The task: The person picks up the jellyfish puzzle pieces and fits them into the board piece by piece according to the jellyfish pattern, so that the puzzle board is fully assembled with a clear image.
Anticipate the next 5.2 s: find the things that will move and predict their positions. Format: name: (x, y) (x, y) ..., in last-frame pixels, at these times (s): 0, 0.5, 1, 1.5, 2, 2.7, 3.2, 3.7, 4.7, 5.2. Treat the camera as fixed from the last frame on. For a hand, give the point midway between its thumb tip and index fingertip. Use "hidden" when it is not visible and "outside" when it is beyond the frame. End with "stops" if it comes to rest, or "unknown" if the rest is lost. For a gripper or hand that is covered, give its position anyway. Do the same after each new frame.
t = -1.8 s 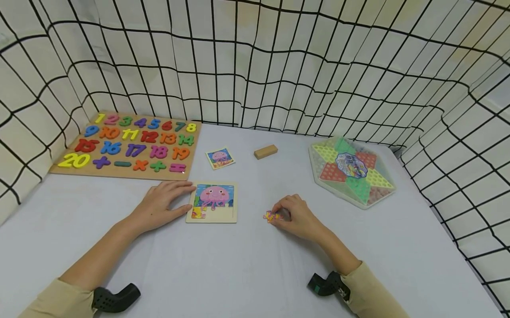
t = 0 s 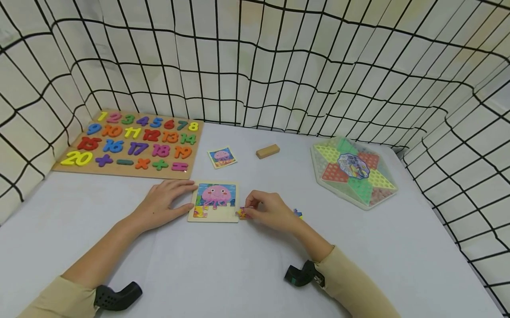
pink and yellow jigsaw piece: (243, 213) (230, 213) (218, 212) (211, 211) stops
right hand: (237, 209) (222, 207) (211, 208) (205, 207) (204, 207) (204, 209) (202, 208) (206, 211) (263, 205) (278, 211)

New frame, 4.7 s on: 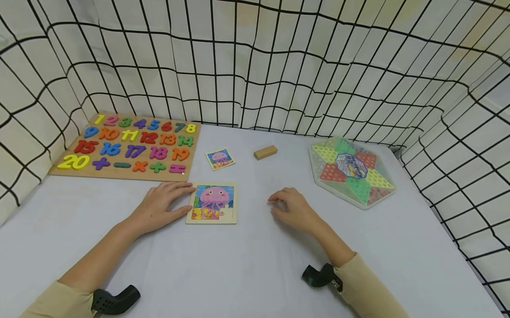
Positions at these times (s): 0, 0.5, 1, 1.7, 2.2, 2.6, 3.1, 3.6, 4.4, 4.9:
blue, pink and yellow jigsaw piece: (295, 217) (295, 217) (296, 217) (296, 211) (281, 209) (268, 208) (253, 210) (241, 210) (226, 212) (224, 212)
right hand: (261, 206) (277, 212) (284, 216) (280, 208) (269, 206) (256, 203) (240, 205) (228, 205) (215, 208) (213, 208)

